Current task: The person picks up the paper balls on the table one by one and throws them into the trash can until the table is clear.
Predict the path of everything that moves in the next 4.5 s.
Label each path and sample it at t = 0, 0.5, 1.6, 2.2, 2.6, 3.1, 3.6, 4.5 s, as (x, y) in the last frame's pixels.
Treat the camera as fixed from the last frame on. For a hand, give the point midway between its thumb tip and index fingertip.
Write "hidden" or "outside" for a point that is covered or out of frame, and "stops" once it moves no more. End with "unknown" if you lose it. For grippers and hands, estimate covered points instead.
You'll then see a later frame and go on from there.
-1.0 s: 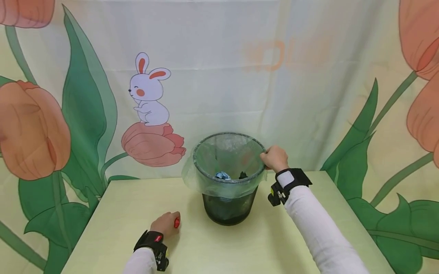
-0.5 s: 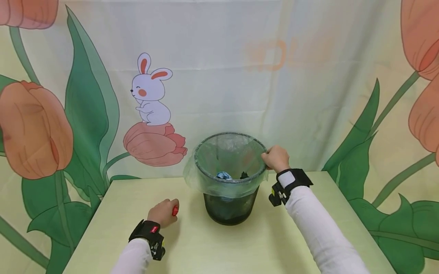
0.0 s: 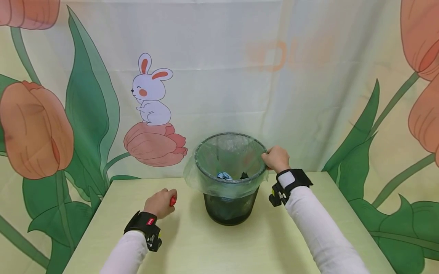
red paper ball: (173, 201) (171, 188) (177, 163) (184, 151) (194, 149) (208, 149) (222, 153) (226, 157)
left hand: (174, 197) (174, 187) (179, 162) (184, 152) (193, 149) (206, 150) (217, 153) (223, 156)

